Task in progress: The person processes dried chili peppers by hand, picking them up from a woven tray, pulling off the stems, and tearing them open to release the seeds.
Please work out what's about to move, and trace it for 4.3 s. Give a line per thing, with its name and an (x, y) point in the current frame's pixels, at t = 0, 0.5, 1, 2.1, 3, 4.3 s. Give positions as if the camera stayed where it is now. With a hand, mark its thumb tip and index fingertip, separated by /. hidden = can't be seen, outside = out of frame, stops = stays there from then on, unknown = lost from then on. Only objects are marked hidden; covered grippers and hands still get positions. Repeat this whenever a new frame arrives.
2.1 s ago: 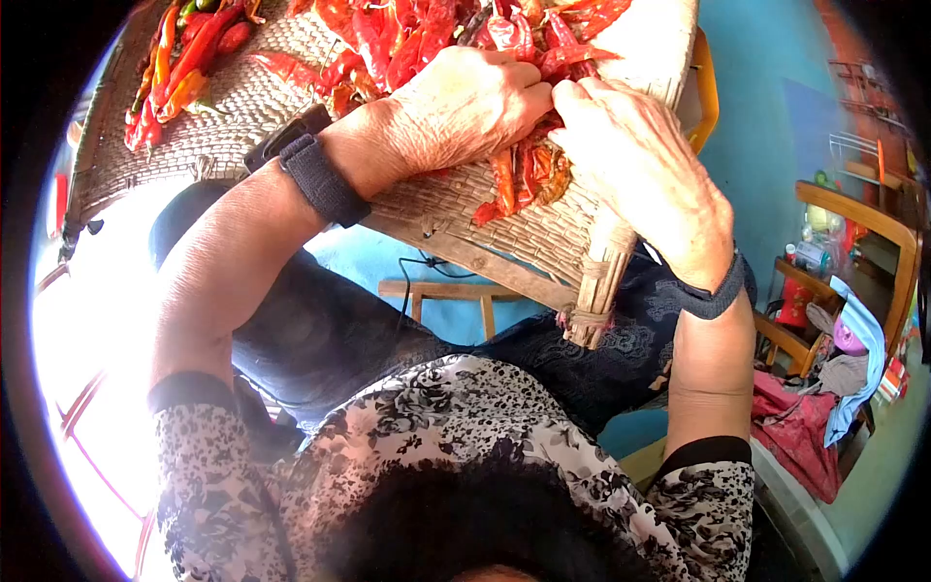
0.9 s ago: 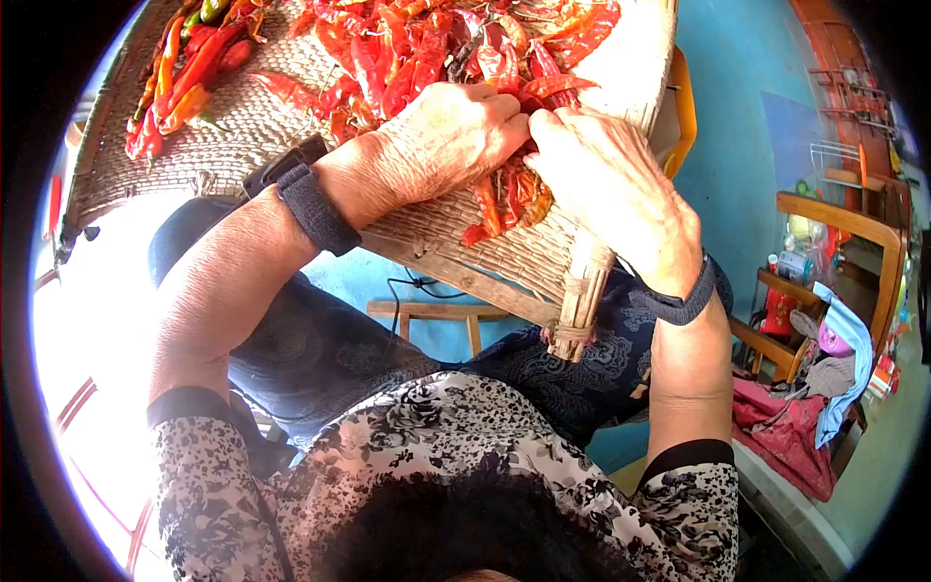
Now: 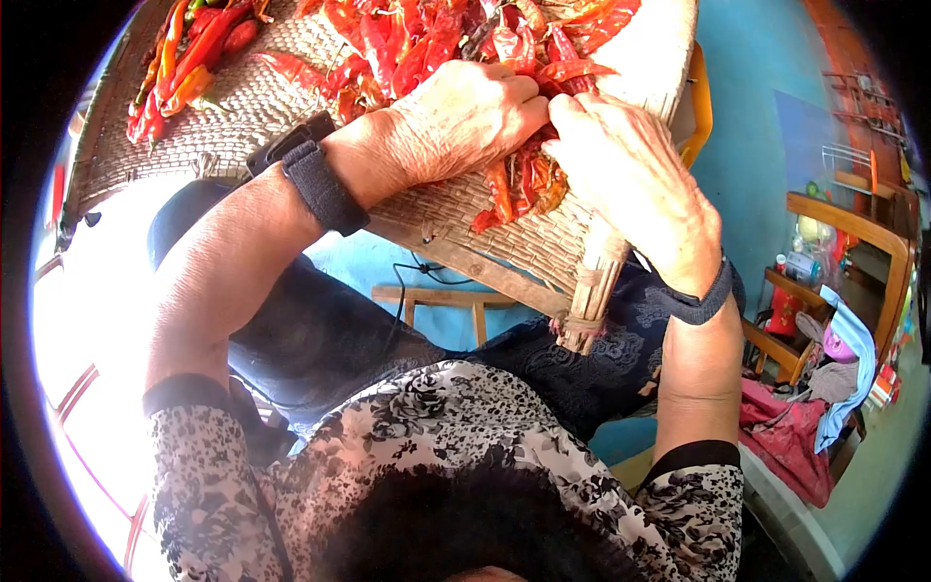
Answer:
right hand: (577, 150)/(560, 101) (582, 156)/(562, 102) (583, 156)/(563, 103) (567, 154)/(564, 111) (564, 154)/(568, 131) (563, 161)/(566, 134)

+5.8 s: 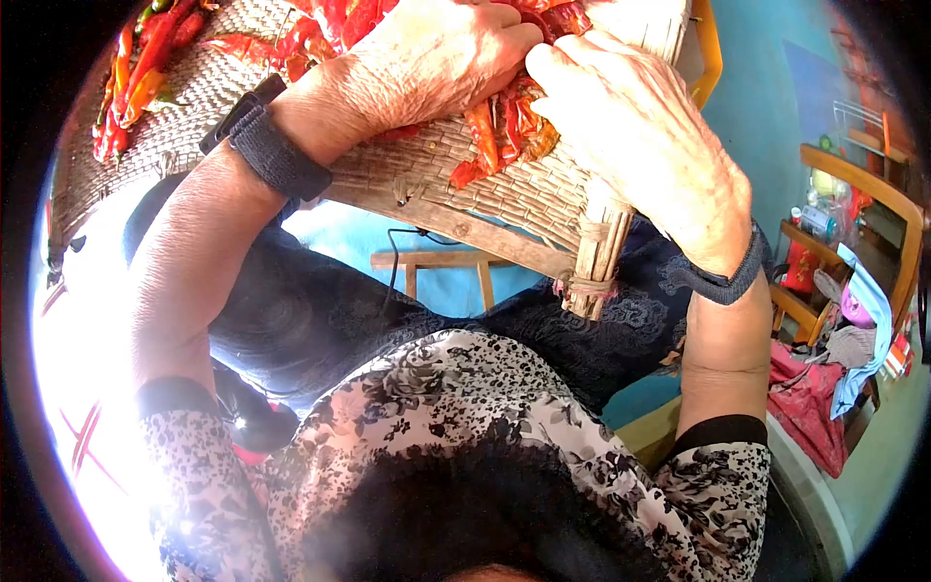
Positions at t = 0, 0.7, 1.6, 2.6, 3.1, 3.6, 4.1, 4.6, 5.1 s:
right hand: (560, 99)/(548, 57) (558, 112)/(545, 70) (557, 107)/(548, 76) (557, 111)/(547, 78) (559, 112)/(542, 74) (568, 128)/(551, 83) (554, 119)/(539, 85) (545, 131)/(516, 84) (545, 131)/(511, 84)

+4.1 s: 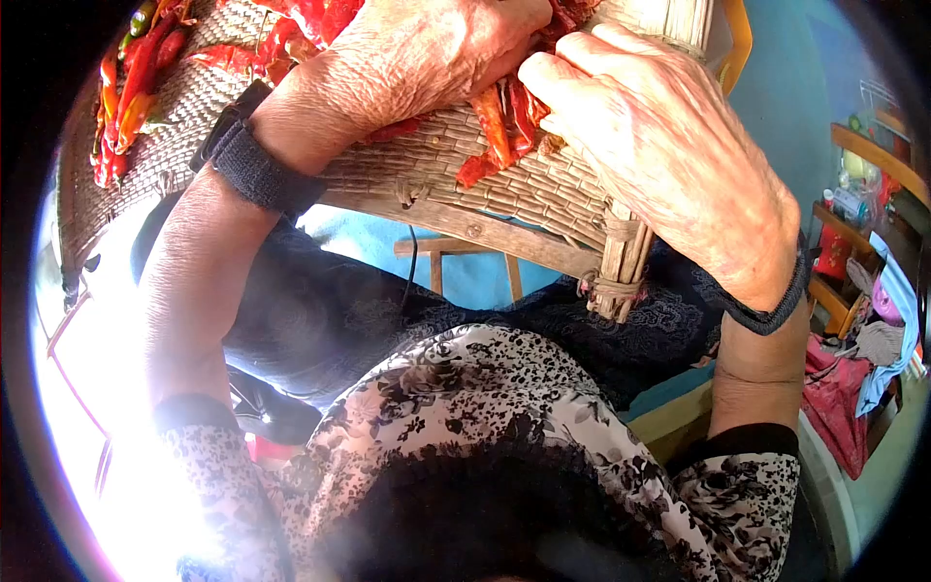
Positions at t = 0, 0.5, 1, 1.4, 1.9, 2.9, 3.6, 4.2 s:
right hand: (568, 103)/(548, 64) (560, 116)/(522, 64) (559, 116)/(515, 65) (560, 126)/(512, 70) (572, 133)/(517, 74) (562, 123)/(524, 69) (566, 115)/(523, 64) (557, 111)/(527, 67)

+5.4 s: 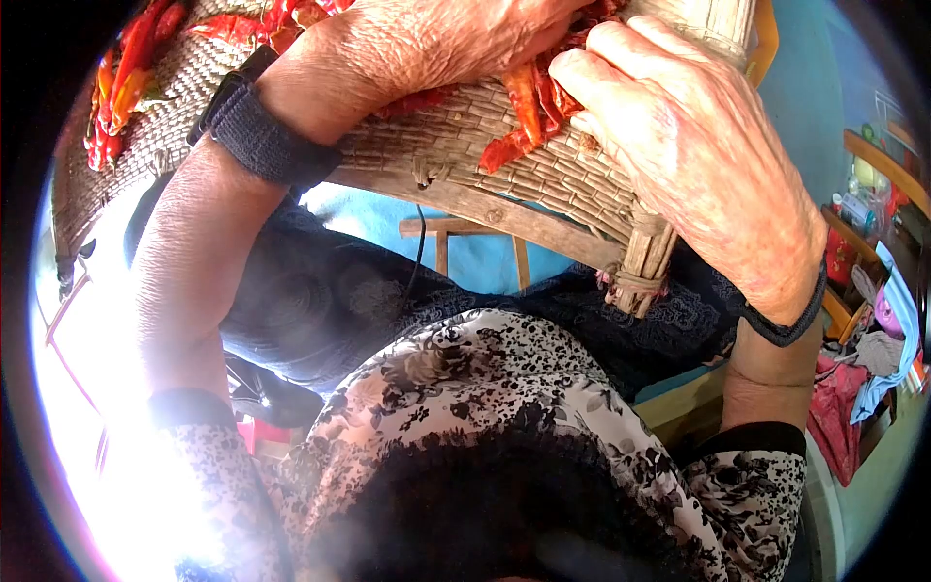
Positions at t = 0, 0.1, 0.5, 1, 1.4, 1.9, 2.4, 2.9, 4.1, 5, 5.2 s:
dried red chili pepper: (566, 41) (567, 39) (567, 39) (567, 38) (566, 39) (566, 41) (568, 42) (569, 43) (568, 47) (586, 17) (584, 16)
right hand: (608, 110)/(600, 73) (604, 106)/(596, 68) (608, 104)/(594, 61) (609, 105)/(590, 58) (601, 99)/(583, 52) (599, 102)/(588, 64) (606, 107)/(600, 77) (607, 102)/(600, 68) (599, 101)/(602, 79) (575, 96)/(561, 50) (568, 98)/(556, 47)

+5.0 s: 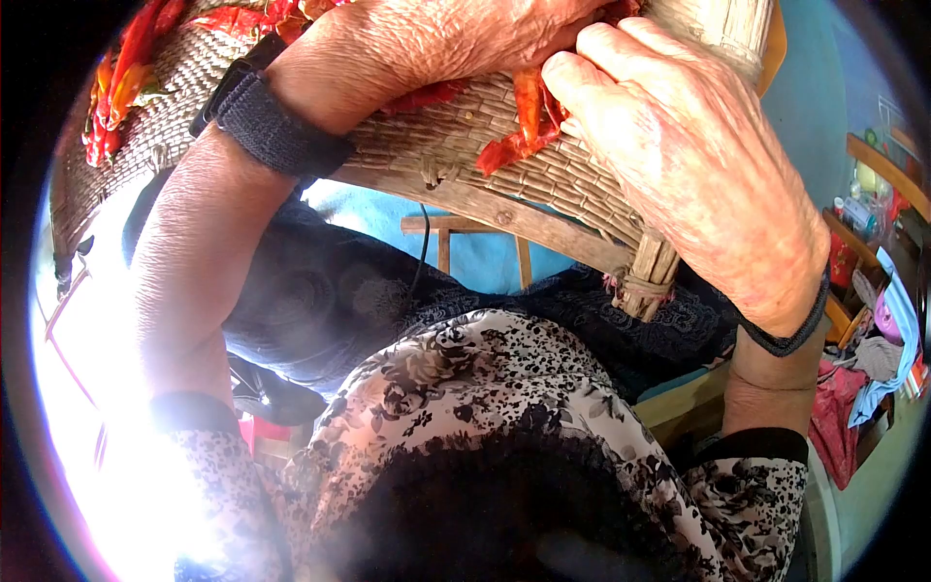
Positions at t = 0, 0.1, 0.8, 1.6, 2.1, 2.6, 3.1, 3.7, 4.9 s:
dried red chili pepper: (602, 17) (601, 16) (605, 21) (577, 54) stops
left hand: (572, 8)/outside (572, 9)/outside (578, 6)/outside (589, 12)/outside (584, 9)/outside (594, 12)/outside (583, 7)/outside (583, 8)/outside (591, 10)/outside
right hand: (591, 98)/(578, 50) (583, 99)/(572, 47) (588, 105)/(574, 59) (601, 117)/(577, 76) (600, 128)/(584, 76) (601, 131)/(582, 75) (598, 128)/(577, 73) (601, 125)/(578, 73) (606, 125)/(576, 78)

